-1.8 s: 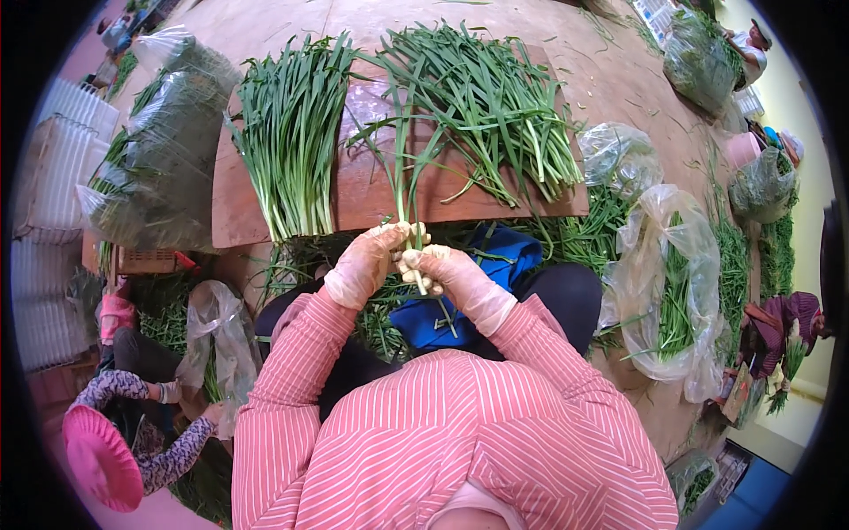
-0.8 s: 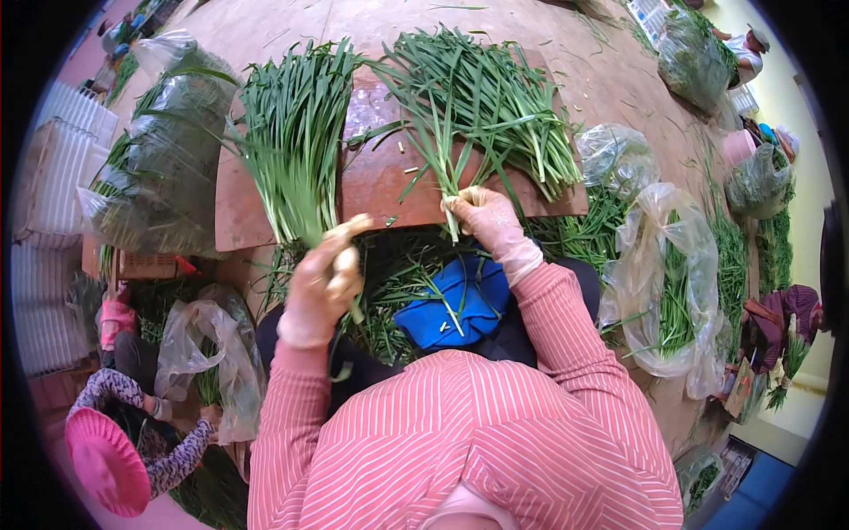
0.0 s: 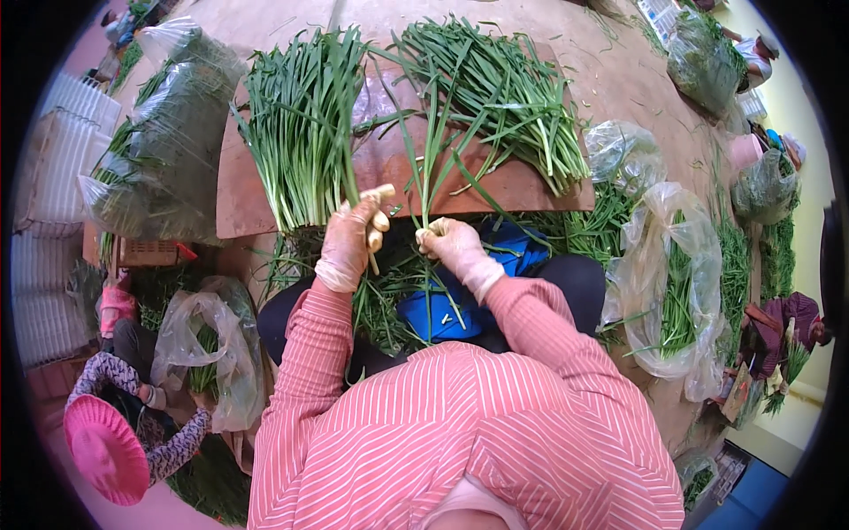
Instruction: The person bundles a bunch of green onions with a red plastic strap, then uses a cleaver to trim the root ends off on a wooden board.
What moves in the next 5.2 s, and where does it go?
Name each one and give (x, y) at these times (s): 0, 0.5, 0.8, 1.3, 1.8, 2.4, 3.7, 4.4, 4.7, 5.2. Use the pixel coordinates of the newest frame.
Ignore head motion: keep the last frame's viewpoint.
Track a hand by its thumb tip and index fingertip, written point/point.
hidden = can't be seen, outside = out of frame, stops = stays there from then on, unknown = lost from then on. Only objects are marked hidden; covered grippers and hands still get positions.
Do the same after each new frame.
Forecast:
small bunch of green onions: (348, 159) (350, 160) (373, 156) (386, 169) (356, 171) (236, 118) (399, 176) (403, 193) (362, 178) (259, 146)
left hand: (372, 192)/(390, 192) (357, 190)/(376, 197) (375, 197)/(401, 195) (386, 201)/(412, 196) (387, 211)/(362, 190) (258, 147)/(248, 136) (434, 207)/(452, 204) (440, 215)/(445, 216) (396, 213)/(402, 217) (295, 172)/(269, 165)
right hand: (417, 236)/(422, 241) (433, 290)/(443, 275) (450, 261)/(465, 257) (400, 252)/(399, 270) (404, 301)/(425, 301) (415, 256)/(424, 253) (450, 243)/(450, 239) (430, 269)/(437, 271) (420, 287)/(431, 282) (512, 203)/(511, 198)

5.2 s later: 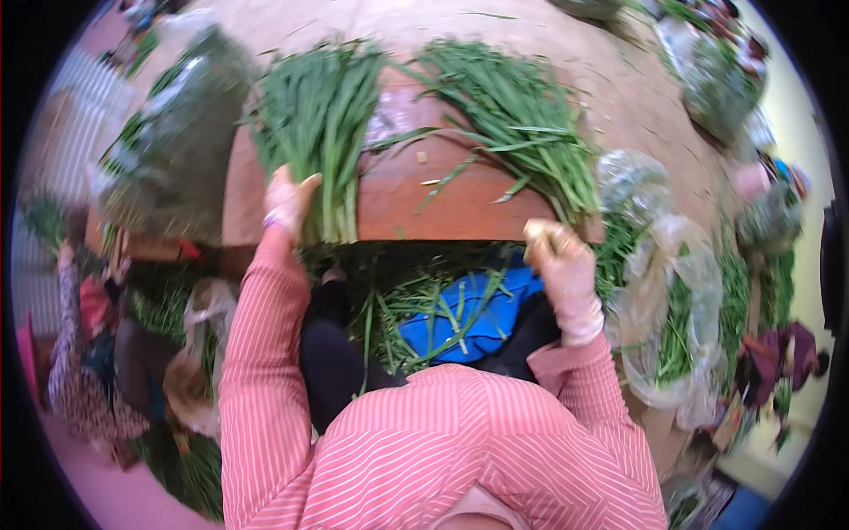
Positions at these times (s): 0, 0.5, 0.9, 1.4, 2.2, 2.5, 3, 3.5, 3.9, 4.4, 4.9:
large bunch of green onions: hidden (519, 125) (478, 140) (469, 160) (435, 177) (482, 197) (519, 174) (569, 187) (571, 204) (571, 194) (555, 179)
left hand: (316, 177)/(289, 166) (421, 191)/(417, 174) (486, 182)/(503, 184) (474, 205)/(492, 200) (439, 264)/(471, 233) (472, 303)/(490, 274) (474, 249)/(471, 232) (402, 300)/(396, 293) (462, 237)/(461, 246) (487, 255)/(483, 231) (488, 234)/(480, 231)
right hand: (532, 237)/(532, 231) (541, 191)/(585, 162) (484, 224)/(497, 195) (486, 173)/(499, 186) (498, 196)/(481, 182) (483, 164)/(458, 162) (520, 150)/(508, 155) (619, 148)/(606, 138) (630, 162)/(601, 131) (616, 150)/(606, 146) (603, 143)/(587, 138)

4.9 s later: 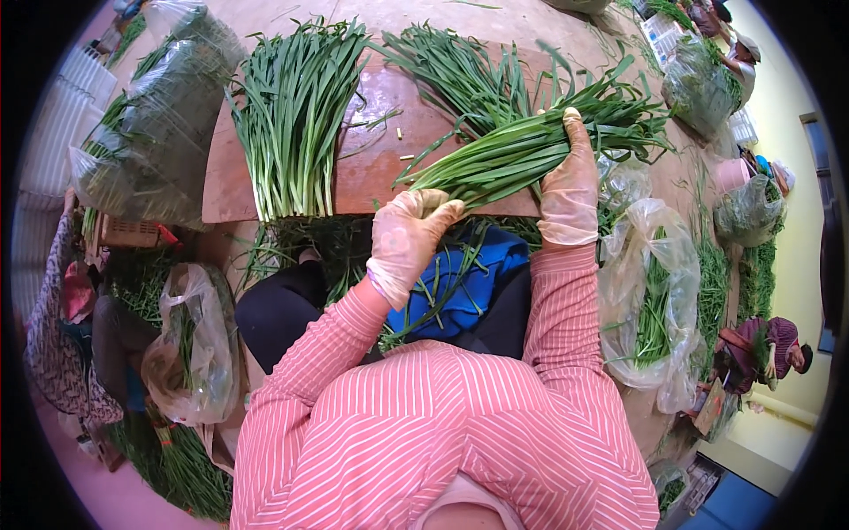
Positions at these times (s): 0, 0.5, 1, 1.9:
left hand: (458, 203)/(451, 201) (420, 224)/(379, 162) (435, 201)/(445, 201) (413, 201)/(404, 192)
right hand: (572, 117)/(556, 112) (597, 115)/(581, 107) (587, 113)/(568, 106) (580, 115)/(562, 111)

